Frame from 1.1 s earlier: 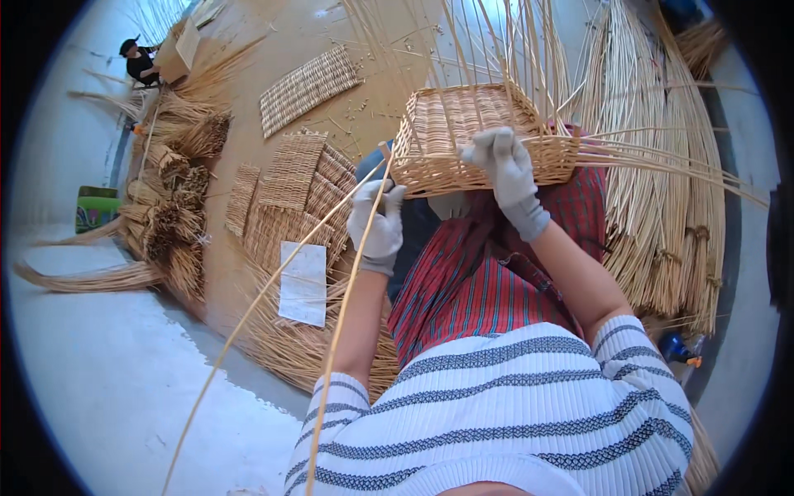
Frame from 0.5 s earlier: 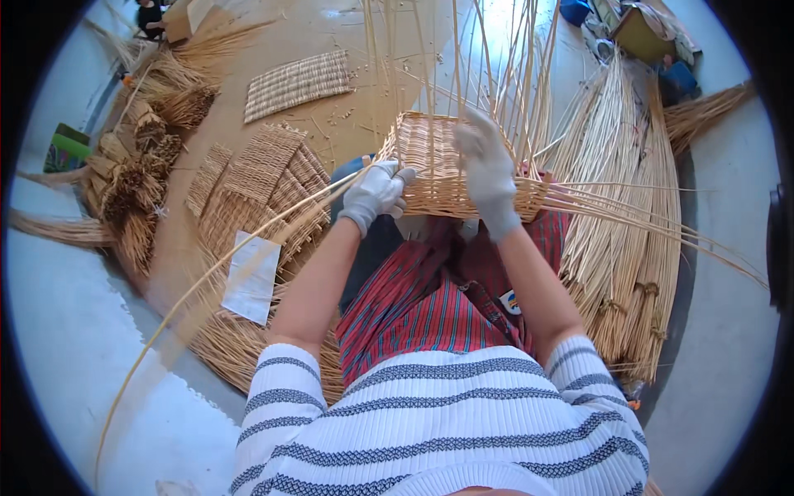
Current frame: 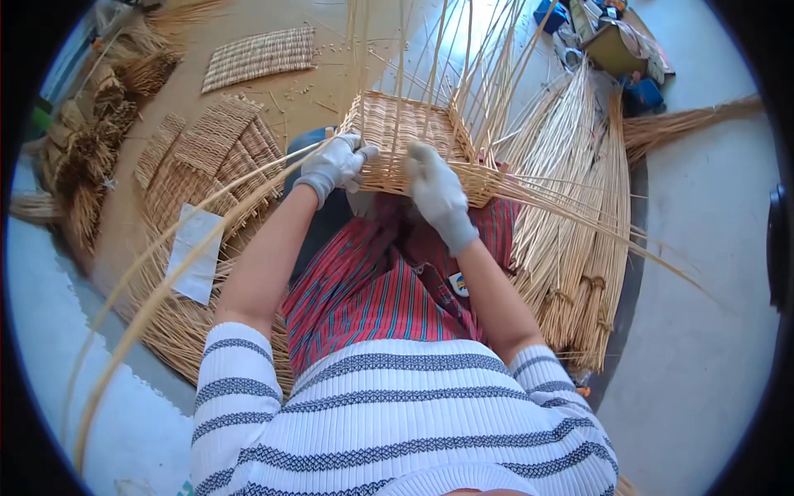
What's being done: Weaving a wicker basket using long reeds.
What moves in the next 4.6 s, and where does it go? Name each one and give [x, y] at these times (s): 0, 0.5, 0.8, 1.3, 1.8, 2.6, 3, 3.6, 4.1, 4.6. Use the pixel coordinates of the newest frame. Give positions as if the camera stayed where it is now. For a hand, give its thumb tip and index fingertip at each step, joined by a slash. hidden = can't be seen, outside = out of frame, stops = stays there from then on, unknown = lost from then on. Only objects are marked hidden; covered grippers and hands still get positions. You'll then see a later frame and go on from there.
long weaving reed: [527, 177] [504, 174] [535, 179] [535, 176] [560, 184] hidden hidden hidden hidden hidden
long thin weaving reed: [155, 246] [164, 234] [168, 238] [168, 238] [168, 238] [279, 247] [485, 148] [412, 184] [505, 156] [525, 161]
long thick weaving reed: [167, 285] [160, 274] [197, 296] [197, 296] [197, 296] [254, 292] [171, 180] [296, 268] [280, 267] [283, 259]
left hand: [377, 153]/[367, 159] [369, 151]/[355, 152] [399, 154]/[402, 137] [428, 149]/[417, 153] [456, 181]/[481, 159] [323, 154]/[321, 140] [298, 133]/[325, 131] [357, 160]/[337, 139] [340, 152]/[328, 144] [403, 149]/[399, 156]
right hand: [414, 166]/[416, 157] [389, 162]/[391, 159] [463, 180]/[464, 173] [460, 101]/[479, 74] [530, 142]/[561, 122] [279, 283]/[286, 267] [449, 137]/[426, 157] [405, 171]/[399, 155] [453, 141]/[461, 125] [431, 97]/[438, 57]

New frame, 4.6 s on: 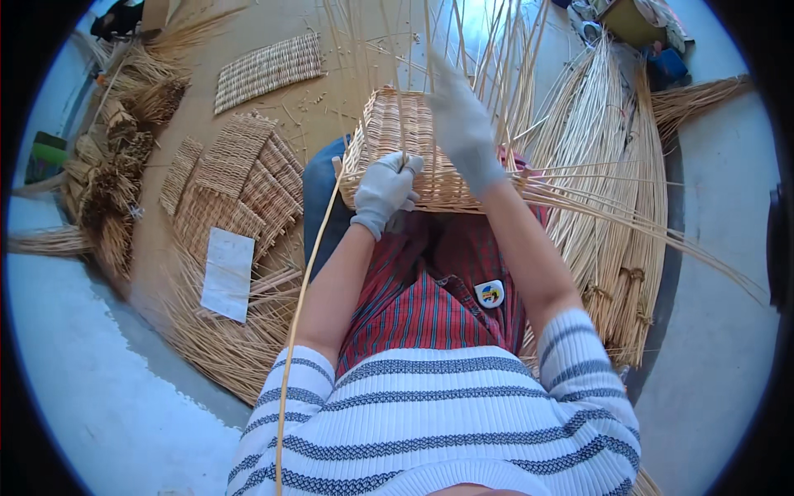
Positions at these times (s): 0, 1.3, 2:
long thin weaving reed: [552, 171] [578, 181] hidden
long thick weaving reed: [296, 316] [296, 316] [519, 146]
left hand: [421, 162]/[418, 168] [387, 183]/[376, 171] [374, 181]/[386, 151]
right hand: [442, 105]/[442, 60] [416, 222]/[403, 199] [476, 149]/[480, 140]

